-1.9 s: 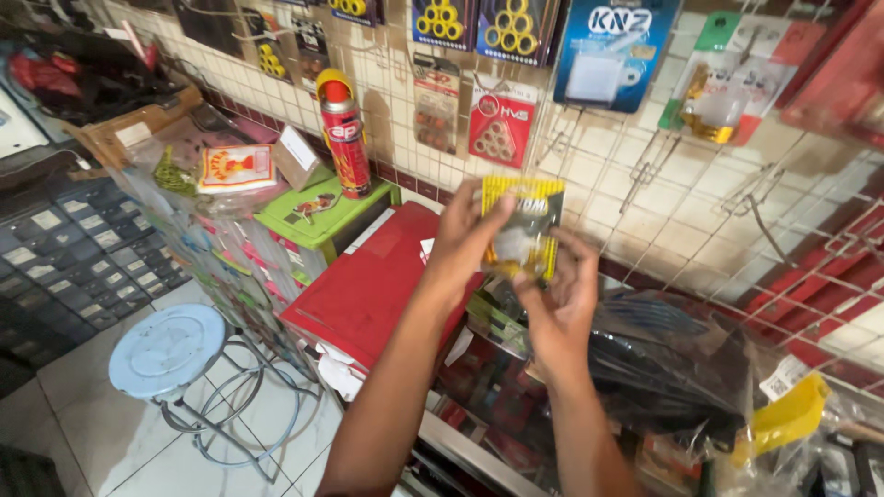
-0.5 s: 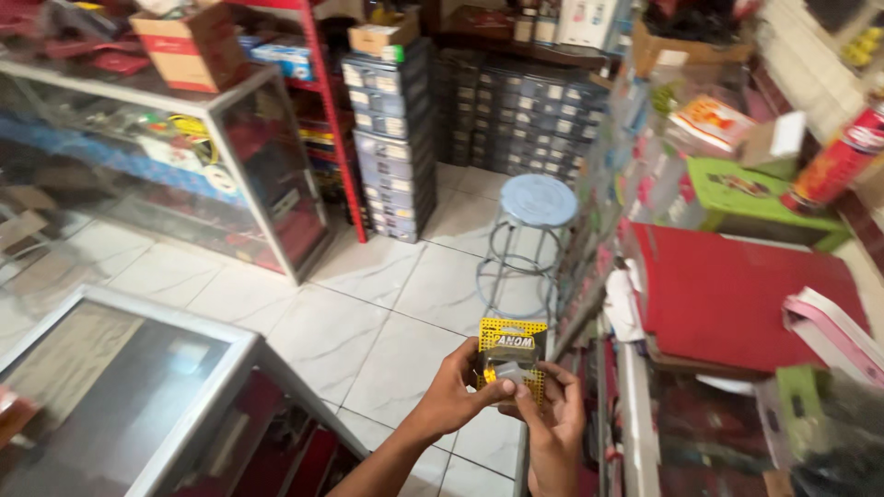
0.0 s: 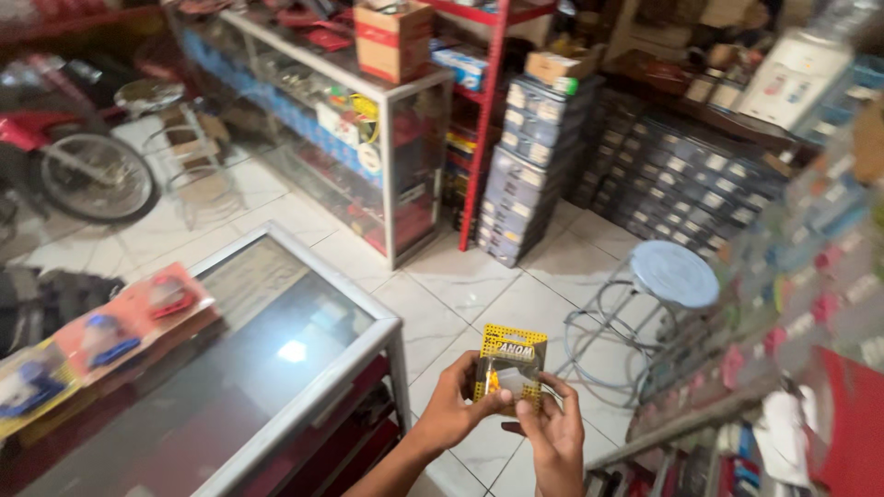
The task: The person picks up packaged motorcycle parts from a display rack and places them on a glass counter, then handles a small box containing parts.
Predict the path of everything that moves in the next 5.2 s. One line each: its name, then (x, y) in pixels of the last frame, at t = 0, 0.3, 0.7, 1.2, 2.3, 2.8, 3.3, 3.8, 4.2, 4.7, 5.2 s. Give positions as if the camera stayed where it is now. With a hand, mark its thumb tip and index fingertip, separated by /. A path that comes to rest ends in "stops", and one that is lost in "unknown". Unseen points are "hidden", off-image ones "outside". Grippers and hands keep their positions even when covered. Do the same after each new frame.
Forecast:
yellow and black blister pack: (511, 370) (413, 345) (323, 326) (266, 274) (231, 266) (229, 266) (226, 278) (226, 278) (226, 278) (226, 278) hidden
left hand: (510, 396)/(501, 365) (410, 362)/(403, 336) (319, 350)/(289, 319) (229, 333)/(186, 305) (197, 296)/(165, 272) (198, 296)/(163, 274) (199, 298)/(168, 273) (260, 316)/(237, 282) (361, 353)/(352, 310) (507, 366)/(509, 325) (668, 389)/(681, 349)
right hand: (523, 405)/(540, 375) (433, 379)/(444, 347) (346, 349)/(354, 321) (275, 275)/(277, 259) (240, 255)/(251, 248) (239, 259)/(259, 258) (238, 259)/(253, 251) (280, 318)/(281, 296) (381, 341)/(387, 321) (521, 354)/(529, 335) (685, 381)/(699, 364)

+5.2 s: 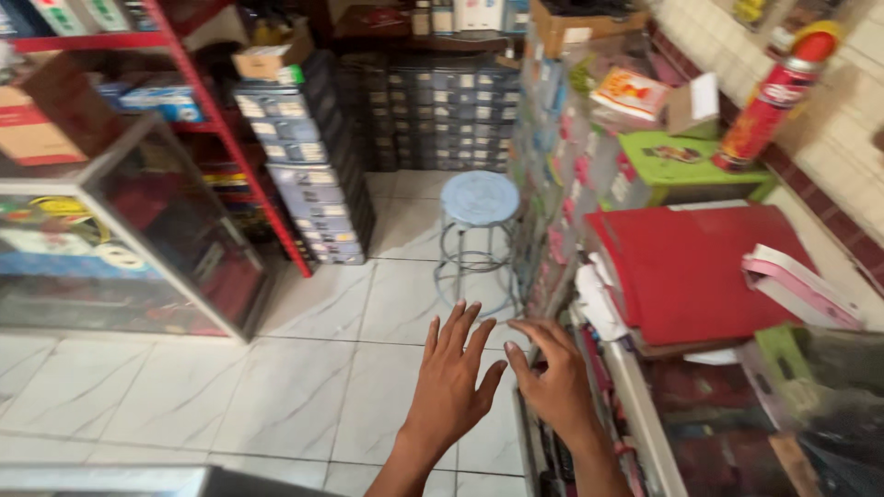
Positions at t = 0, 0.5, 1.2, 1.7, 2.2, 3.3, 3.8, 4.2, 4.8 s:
left hand: (500, 364)/(491, 321) (623, 337)/(632, 290) (714, 278)/(748, 231) (869, 189)/outside outside outside outside outside outside
right hand: (509, 347)/(512, 322) (636, 318)/(646, 296) (738, 265)/(770, 244) (864, 222)/outside outside outside outside outside (882, 174)/outside

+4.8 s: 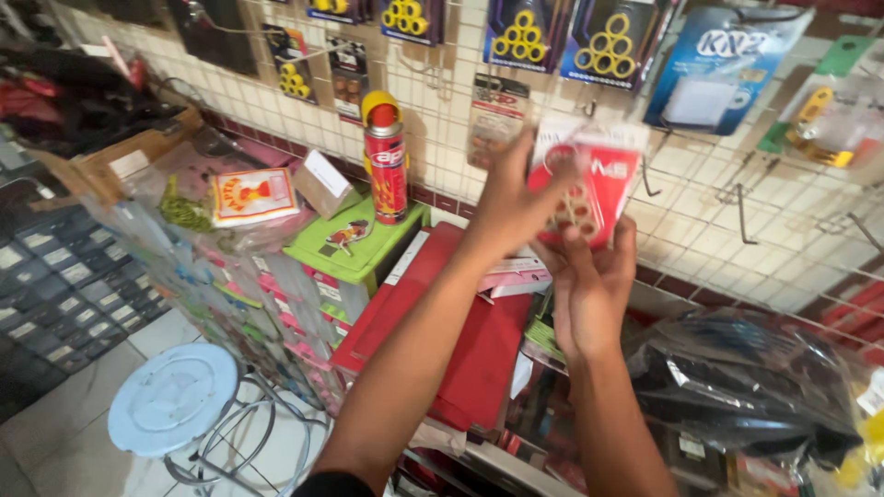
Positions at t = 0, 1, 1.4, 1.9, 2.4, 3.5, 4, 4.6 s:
red HVS roller pack: (583, 182) (461, 451) outside outside hidden hidden hidden hidden
left hand: (587, 162)/(569, 128) (457, 460)/(439, 435) outside outside unknown
right hand: (570, 233)/(591, 211) (475, 450)/(458, 435) outside outside outside unknown

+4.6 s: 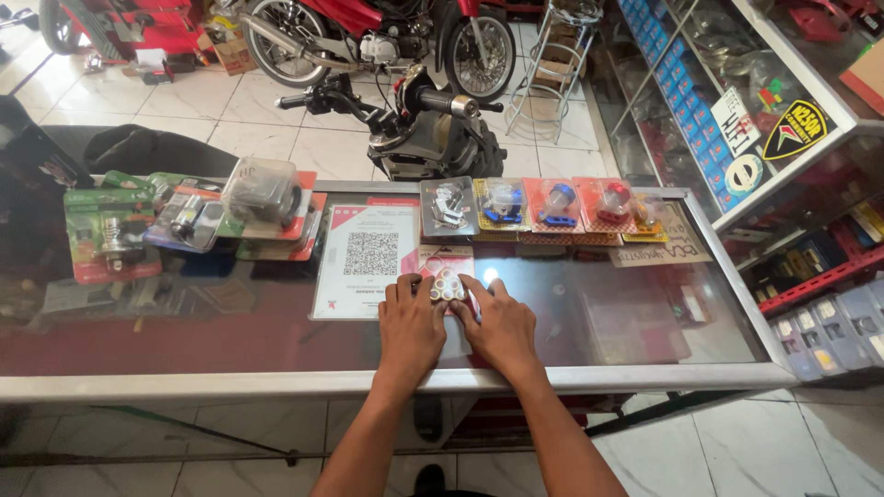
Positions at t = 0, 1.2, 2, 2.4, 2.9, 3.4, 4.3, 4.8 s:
red HVS roller pack: (446, 279) (471, 297) hidden hidden hidden hidden hidden hidden
left hand: (442, 308)/(430, 281) (648, 394)/(665, 363) outside outside outside unknown
right hand: (452, 304)/(461, 277) (676, 404)/(692, 376) outside outside outside unknown

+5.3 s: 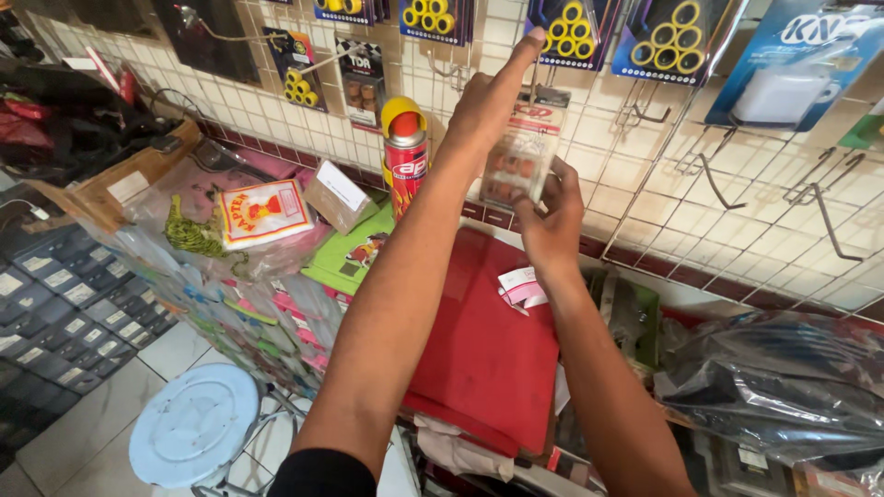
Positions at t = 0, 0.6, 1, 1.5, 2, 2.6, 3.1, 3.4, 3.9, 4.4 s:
beige pack of brown rollers: (524, 149) (529, 159) (530, 148) (532, 152) (541, 131) (533, 184) (461, 291) (434, 355) (410, 481) outside
left hand: (535, 39)/(524, 110) (533, 41)/(528, 86) (550, 40)/(541, 78) (563, 46)/(561, 79) (521, 25)/(557, 66) (518, 83)/(533, 68) (450, 254)/(446, 224) (417, 326)/(407, 301) outside outside
right hand: (518, 194)/(542, 155) (531, 207)/(552, 166) (537, 194)/(557, 150) (534, 196)/(551, 155) (556, 178)/(570, 131) (543, 238)/(560, 194) (476, 340)/(482, 293) (469, 383)/(457, 335) outside/(439, 472) outside

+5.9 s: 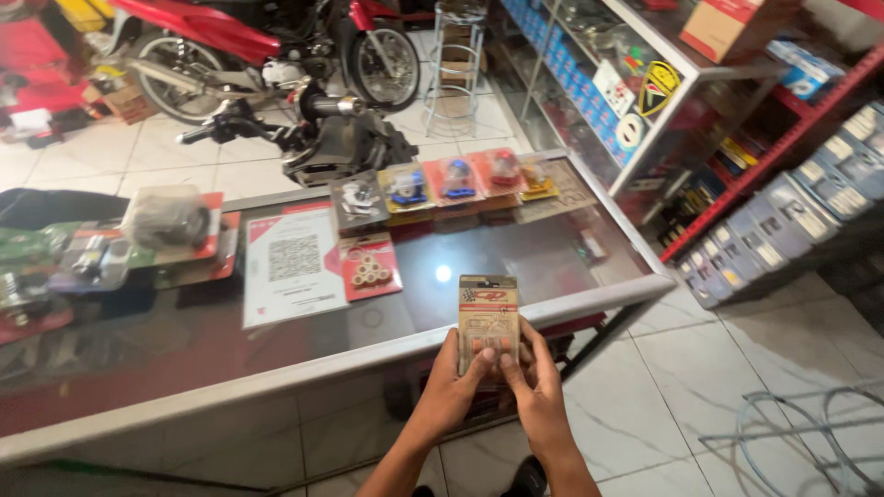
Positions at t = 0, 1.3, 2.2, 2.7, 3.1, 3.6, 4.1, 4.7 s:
beige pack of brown rollers: (488, 327) (432, 265) (427, 267) (425, 261) (426, 258) (422, 262) (422, 262) hidden
left hand: (489, 351)/(488, 336) (405, 278)/(383, 249) (409, 280)/(389, 252) (408, 281)/(388, 255) (406, 283)/(386, 256) (408, 289)/(393, 260) (498, 298)/(493, 269) (824, 442)/(857, 414)
right hand: (503, 352)/(511, 317) (448, 278)/(442, 241) (445, 280)/(434, 241) (440, 279)/(429, 244) (436, 280)/(439, 241) (473, 305)/(478, 281) (552, 330)/(560, 302) outside

